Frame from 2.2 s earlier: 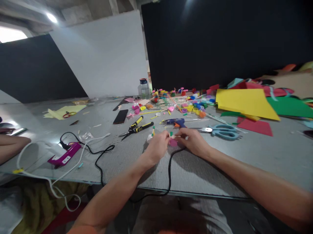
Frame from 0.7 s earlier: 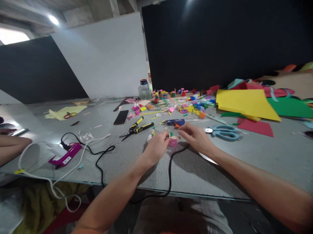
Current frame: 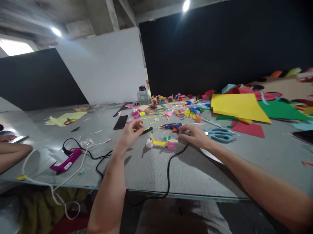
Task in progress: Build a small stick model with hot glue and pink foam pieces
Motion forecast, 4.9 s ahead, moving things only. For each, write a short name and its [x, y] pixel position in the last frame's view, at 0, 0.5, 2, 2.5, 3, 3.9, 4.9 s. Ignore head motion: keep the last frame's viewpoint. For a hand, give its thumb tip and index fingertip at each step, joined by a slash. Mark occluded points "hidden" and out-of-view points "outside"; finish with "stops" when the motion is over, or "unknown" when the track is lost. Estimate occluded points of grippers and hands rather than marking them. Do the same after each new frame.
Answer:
small stick model with white and pink ends: [160, 143] [162, 143] [164, 139] [166, 139] [169, 142] [152, 140] [116, 153]
teal-handled scissors: [218, 135] [218, 135] hidden [231, 136] [256, 135] hidden hidden
blue hot glue gun: [174, 126] [174, 126] [174, 126] [174, 126] [175, 127] [158, 113] [136, 121]
left hand: [145, 128]/[143, 122] [151, 149]/[152, 144] [155, 145]/[156, 140] [157, 146]/[157, 140] [159, 148]/[161, 142] [145, 145]/[147, 139] [108, 162]/[106, 156]
right hand: [180, 134]/[179, 131] [175, 148]/[172, 141] [193, 133]/[191, 129] [236, 139]/[236, 139] [180, 130]/[186, 133] [166, 116]/[171, 119] [144, 124]/[145, 121]

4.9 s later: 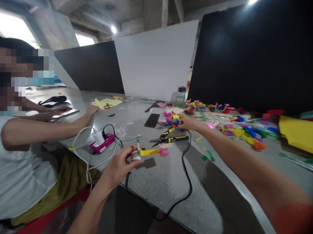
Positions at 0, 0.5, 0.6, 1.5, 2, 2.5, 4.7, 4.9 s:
small stick model with white and pink ends: [150, 152] [168, 160] [167, 160] [172, 171] [172, 170] [176, 168] [179, 163] [194, 159]
blue hot glue gun: [174, 122] [180, 121] [181, 121] [173, 133] [174, 125] [178, 124] [183, 127] [183, 127]
yellow and black pliers: [167, 138] [167, 138] [167, 138] [165, 138] [167, 128] [170, 128] [174, 132] [174, 132]
pink paper strip: hidden hidden hidden hidden hidden hidden [208, 109] [223, 107]
left hand: [141, 159]/[139, 152] [158, 167]/[159, 158] [157, 167]/[158, 159] [158, 178]/[160, 166] [158, 177]/[161, 166] [163, 176]/[164, 163] [170, 168]/[170, 159] [184, 165]/[184, 153]
right hand: [178, 127]/[178, 123] [181, 125]/[184, 126] [183, 126]/[188, 131] [180, 139]/[181, 139] [179, 134]/[179, 130] [182, 133]/[181, 129] [205, 106]/[205, 106] [226, 106]/[223, 112]

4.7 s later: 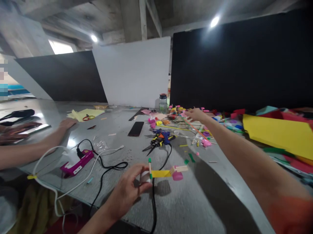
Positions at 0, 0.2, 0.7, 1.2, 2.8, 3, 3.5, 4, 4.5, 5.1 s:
small stick model with white and pink ends: [162, 174] [177, 167] [208, 178] [208, 178] [208, 178] [208, 178] [208, 178] [208, 178] [208, 178] [179, 163]
pink paper strip: [186, 115] [197, 113] [260, 207] outside [292, 218] [298, 214] hidden hidden hidden hidden
left hand: [152, 181]/[152, 171] [166, 175]/[166, 162] [295, 226]/[285, 186] outside/[312, 218] outside/[285, 224] outside/[308, 230] unknown
right hand: [183, 113]/[184, 112] [199, 112]/[197, 117] outside/[301, 207] outside outside outside unknown

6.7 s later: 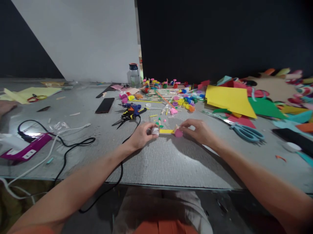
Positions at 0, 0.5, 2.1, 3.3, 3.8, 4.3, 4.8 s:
left hand: [158, 135]/[158, 129] [158, 135]/[158, 130] [144, 123]/[146, 121] [147, 123]/[149, 124] [147, 124]/[149, 126] [148, 125]/[149, 128] [156, 136]/[157, 130]
right hand: [180, 128]/[180, 129] [181, 128]/[179, 130] [202, 113]/[202, 117] unknown

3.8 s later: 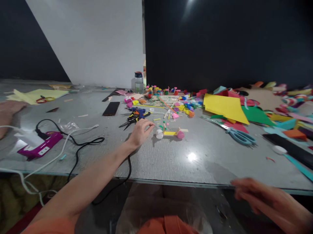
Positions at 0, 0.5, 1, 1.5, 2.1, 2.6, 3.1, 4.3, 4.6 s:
clear bag of pink foam clay: [175, 116] [175, 116] [175, 116] [175, 116] [178, 112] [200, 138] [195, 142] [190, 152] [192, 150]
left hand: [154, 126]/[155, 128] [154, 126]/[155, 129] [161, 138]/[161, 131] [157, 125]/[157, 123] [153, 123]/[154, 124] [171, 131]/[173, 126] [183, 139]/[184, 143] [183, 153]/[179, 152] [179, 148]/[174, 144]
right hand: [242, 197]/[241, 197] [201, 130]/[202, 134] [196, 123]/[198, 131] [189, 116]/[190, 118] [178, 115]/[179, 114] [204, 138]/[202, 141] [196, 141]/[193, 144] [190, 151]/[190, 152] [193, 144]/[197, 151]

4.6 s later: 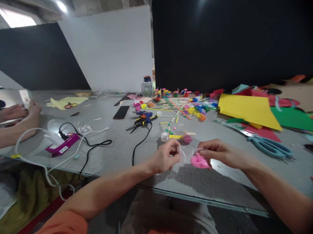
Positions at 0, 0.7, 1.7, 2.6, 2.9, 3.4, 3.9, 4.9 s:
clear bag of pink foam clay: [197, 160] [195, 158] [194, 149] [191, 150] [190, 152] [190, 149] [189, 148] [187, 148]
left hand: [183, 156]/[178, 151] [188, 160]/[183, 160] [183, 152]/[186, 150] [187, 155]/[187, 150] [189, 154]/[187, 151] [188, 151]/[188, 147] [191, 152]/[189, 149] [187, 152]/[188, 142]
right hand: [199, 153]/[204, 161] [196, 151]/[195, 155] [198, 140]/[198, 146] [193, 141]/[193, 147] [191, 144]/[192, 149] [195, 141]/[194, 145] [191, 141]/[191, 146] [191, 143]/[197, 150]

